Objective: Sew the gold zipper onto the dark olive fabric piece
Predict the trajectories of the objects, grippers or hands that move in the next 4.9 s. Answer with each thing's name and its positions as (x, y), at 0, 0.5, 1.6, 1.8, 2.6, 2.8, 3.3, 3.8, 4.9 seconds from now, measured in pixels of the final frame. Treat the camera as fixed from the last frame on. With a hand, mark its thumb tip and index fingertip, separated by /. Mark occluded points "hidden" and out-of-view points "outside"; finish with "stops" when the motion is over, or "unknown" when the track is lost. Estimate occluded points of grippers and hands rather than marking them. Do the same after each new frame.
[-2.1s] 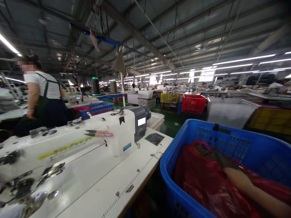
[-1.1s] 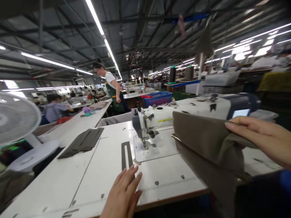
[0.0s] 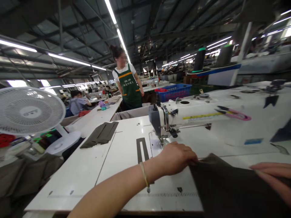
dark olive fabric piece with gold zipper: (232, 188) (195, 179) (192, 175) (194, 173) (192, 174) (191, 172) (193, 173) (192, 172) (191, 163)
dark olive slotted facing strip: (143, 154) (143, 154) (143, 154) (143, 154) (144, 169) (148, 176) (149, 168) (172, 170) (173, 160)
left hand: (197, 163)/(196, 161) (168, 170)/(169, 162) (186, 196)/(170, 153) (184, 200)/(170, 152) (154, 204)/(152, 165) (149, 205)/(155, 181) (142, 155)/(148, 153) (166, 158)/(168, 156) (160, 158)/(167, 153)

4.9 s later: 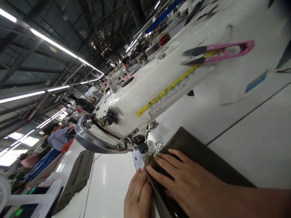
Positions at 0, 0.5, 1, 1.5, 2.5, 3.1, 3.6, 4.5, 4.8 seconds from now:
dark olive fabric piece with gold zipper: (193, 173) (194, 186) (187, 174) (177, 158) (184, 166) (182, 166) (188, 177) (179, 153) (174, 147)
dark olive slotted facing strip: (164, 194) (167, 201) (169, 189) (164, 177) (170, 188) (165, 179) (162, 185) (158, 165) (153, 160)
left hand: (149, 190)/(154, 175) (152, 191)/(157, 181) (155, 174)/(157, 168) (148, 170)/(154, 164) (153, 168)/(155, 164) (151, 167)/(152, 164) (155, 189)/(159, 179) (154, 172)/(155, 166) (151, 167)/(152, 161)
right hand: (159, 191)/(148, 170) (176, 193)/(150, 178) (170, 177)/(146, 168) (175, 175)/(152, 165) (172, 172)/(149, 162) (174, 185)/(156, 179) outside unknown

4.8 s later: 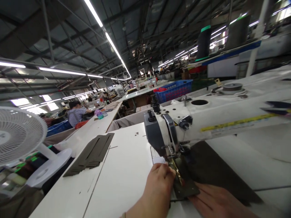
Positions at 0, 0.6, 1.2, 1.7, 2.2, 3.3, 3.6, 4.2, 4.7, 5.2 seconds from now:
dark olive fabric piece with gold zipper: (211, 171) (207, 166) (204, 169) (205, 168) (204, 168) (207, 167) (205, 161) (199, 158) (199, 156) (201, 156)
dark olive slotted facing strip: (180, 173) (178, 172) (183, 177) (185, 173) (182, 171) (178, 170) (177, 164) (175, 165) stops
left hand: (177, 178)/(178, 173) (174, 181)/(177, 180) (180, 184)/(183, 179) (180, 181)/(183, 180) (178, 182)/(182, 179) (178, 190)/(185, 188) (176, 180)/(182, 181) (173, 178)/(176, 175) (174, 174)/(174, 174) (171, 172)/(173, 171)
right hand: (195, 196)/(184, 201) (182, 175)/(177, 179) (187, 161)/(184, 164) (184, 157)/(186, 159) (185, 157)/(184, 159) (191, 193)/(189, 201) (189, 182)/(184, 190) (193, 179)/(179, 173) (188, 168)/(175, 168) (185, 166)/(175, 168)

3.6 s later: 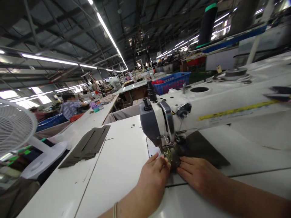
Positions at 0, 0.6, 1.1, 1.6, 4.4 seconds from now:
dark olive fabric piece with gold zipper: (199, 150) (194, 147) (194, 145) (195, 145) hidden
dark olive slotted facing strip: (171, 153) (169, 155) (168, 154) (168, 155) (195, 158)
left hand: (170, 168)/(176, 169) (168, 166)/(170, 164) (168, 163)/(169, 163) (166, 161)/(168, 160) (167, 172)/(171, 169)
right hand: (182, 170)/(177, 177) (186, 167)/(173, 162) (182, 157)/(170, 158) (180, 155)/(169, 157) unknown

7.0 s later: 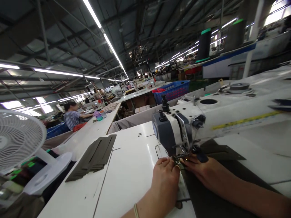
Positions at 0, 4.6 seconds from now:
dark olive fabric piece with gold zipper: (223, 180) (244, 209)
dark olive slotted facing strip: (211, 155) (208, 215)
left hand: (179, 169)/(179, 170) (187, 192)/(187, 188)
right hand: (191, 163)/(183, 168) (216, 152)/(218, 157)

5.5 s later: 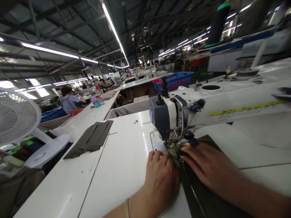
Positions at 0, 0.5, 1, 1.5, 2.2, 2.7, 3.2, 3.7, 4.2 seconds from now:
dark olive fabric piece with gold zipper: (211, 182) (212, 173) (212, 177) (211, 172) (206, 164) (201, 156) (201, 156) (205, 160) (203, 155)
dark olive slotted facing strip: (190, 182) (188, 180) (190, 185) (188, 182) (183, 172) (180, 164) (180, 163) (180, 165) (177, 157)
left hand: (173, 172)/(174, 170) (177, 163)/(179, 160) (178, 162)/(179, 160) (175, 171)/(180, 166) (175, 166)/(178, 161) (171, 162)/(174, 158) (172, 168)/(178, 160) (176, 172)/(181, 166) (172, 169)/(179, 165)
right hand: (189, 154)/(183, 151) (186, 161)/(173, 152) (187, 160)/(174, 153) (188, 165)/(182, 165) (185, 160)/(173, 151) (178, 150)/(174, 147) unknown

